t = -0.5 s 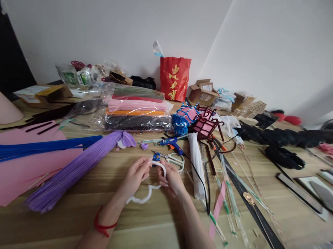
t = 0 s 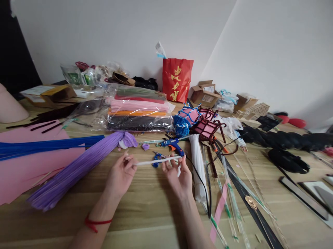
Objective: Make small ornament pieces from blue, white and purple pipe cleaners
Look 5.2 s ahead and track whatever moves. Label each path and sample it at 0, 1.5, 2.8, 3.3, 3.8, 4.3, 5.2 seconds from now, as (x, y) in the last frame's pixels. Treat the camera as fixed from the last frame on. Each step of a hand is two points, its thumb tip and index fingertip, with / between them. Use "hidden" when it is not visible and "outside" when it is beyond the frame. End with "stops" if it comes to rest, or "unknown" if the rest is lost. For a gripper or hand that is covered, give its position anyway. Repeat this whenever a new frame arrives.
white pipe cleaner: (159, 161) (154, 179) (154, 166) (153, 169) (152, 170) (154, 172) (160, 173)
left hand: (128, 155)/(125, 157) (155, 166)/(156, 172) (157, 174)/(155, 173) (157, 176)/(152, 170) (157, 179)/(155, 167) (156, 177)/(154, 166) (155, 172)/(158, 166)
right hand: (183, 156)/(179, 164) (158, 167)/(159, 181) (159, 169)/(158, 162) (157, 175)/(156, 163) (155, 176)/(157, 163) (158, 177)/(158, 163) (160, 167)/(163, 167)

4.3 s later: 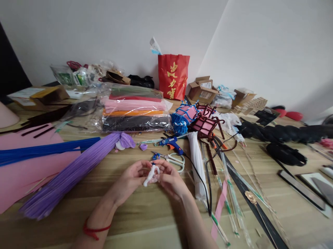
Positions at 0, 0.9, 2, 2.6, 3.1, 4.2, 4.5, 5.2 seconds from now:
white pipe cleaner: (152, 174) (159, 174) (150, 169) (145, 177) (139, 195) (152, 175) (153, 175) (154, 170)
left hand: (154, 179)/(152, 168) (154, 173)/(157, 166) (146, 168)/(148, 164) (138, 163)/(140, 162) (126, 159)/(126, 157) (149, 167)/(153, 165) (151, 167)/(152, 178) (156, 176)/(152, 174)
right hand: (156, 179)/(156, 164) (158, 168)/(161, 167) (153, 172)/(156, 171) (145, 183)/(146, 186) (154, 226)/(152, 223) (149, 174)/(149, 180) (157, 165)/(154, 167) (158, 168)/(157, 165)

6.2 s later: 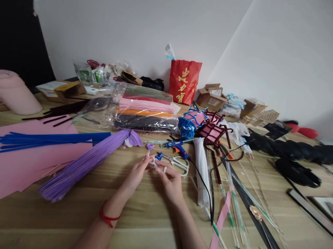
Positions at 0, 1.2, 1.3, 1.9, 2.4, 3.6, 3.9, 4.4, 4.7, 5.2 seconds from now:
white pipe cleaner: (156, 164) (155, 163) (154, 163) (161, 164) (156, 162) (152, 173) (154, 164) (157, 172) (160, 169) (160, 166)
left hand: (150, 156)/(157, 157) (138, 154)/(137, 154) (135, 152)/(135, 152) (152, 160)/(153, 162) (154, 161)/(154, 163) (154, 166)/(153, 168) (154, 166)/(156, 160) (154, 166)/(157, 164) (148, 166)/(155, 163) (156, 169)/(157, 160)
right hand: (158, 170)/(155, 168) (179, 162)/(176, 173) (179, 161)/(176, 172) (166, 164)/(163, 163) (166, 163)/(158, 169) (156, 171)/(154, 168) (159, 168)/(156, 167) (159, 168)/(158, 167) (162, 166)/(160, 168) (164, 165)/(162, 165)

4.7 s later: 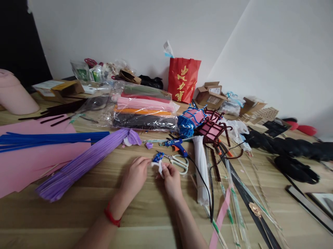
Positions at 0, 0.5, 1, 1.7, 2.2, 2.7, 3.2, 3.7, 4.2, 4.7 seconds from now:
white pipe cleaner: (159, 167) (160, 165) (156, 167) (154, 172) (155, 169) (153, 169) (156, 172) (156, 170) (159, 164) (155, 166)
left hand: (147, 164)/(154, 162) (156, 168)/(156, 159) (153, 166)/(157, 162) (155, 164)/(154, 165) (150, 164)/(155, 164) (147, 163)/(153, 163) (155, 165)/(156, 164) (150, 164)/(155, 165) (153, 162)/(154, 158) (151, 165)/(157, 161)
right hand: (162, 164)/(159, 167) (163, 164)/(162, 163) (161, 164)/(160, 165) (157, 168)/(155, 167) (156, 170)/(154, 169) (155, 168)/(153, 166) (158, 170)/(157, 168) (159, 167)/(159, 166) (161, 162)/(160, 162) (158, 168)/(156, 162)

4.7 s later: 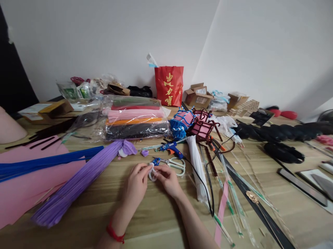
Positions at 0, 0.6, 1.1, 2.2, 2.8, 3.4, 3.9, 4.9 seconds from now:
white pipe cleaner: (152, 172) (158, 178) (159, 179) (161, 176) (155, 174) (158, 175) (157, 178) (158, 179)
left hand: (148, 172)/(154, 167) (155, 177)/(155, 175) (156, 177)/(154, 175) (157, 176)/(160, 169) (152, 171)/(154, 166) (154, 175)/(159, 171) (154, 175)/(157, 172) (154, 174)/(154, 174)
right hand: (155, 173)/(153, 168) (160, 172)/(163, 166) (158, 172)/(159, 170) (163, 169)/(162, 168) (161, 171)/(158, 168) (162, 170)/(160, 169) (160, 171)/(160, 171) (156, 180)/(155, 172)

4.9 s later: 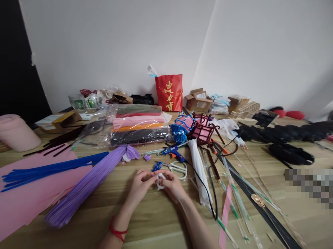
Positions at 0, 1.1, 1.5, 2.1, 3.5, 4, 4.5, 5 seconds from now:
white pipe cleaner: (160, 181) (156, 175) (155, 175) (157, 176) (151, 172) (150, 177) (150, 172) (152, 175)
left hand: (156, 177)/(156, 177) (154, 175)/(154, 167) (154, 177)/(156, 169) (155, 175)/(158, 169) (144, 170)/(145, 165) (137, 171)/(142, 169) (144, 170)/(144, 167) (148, 171)/(148, 169)
right hand: (158, 182)/(157, 174) (159, 175)/(158, 172) (159, 178)/(154, 174) (158, 174)/(158, 167) (157, 177)/(155, 173) (157, 182)/(153, 182) (154, 181)/(158, 173) (153, 180)/(153, 178)

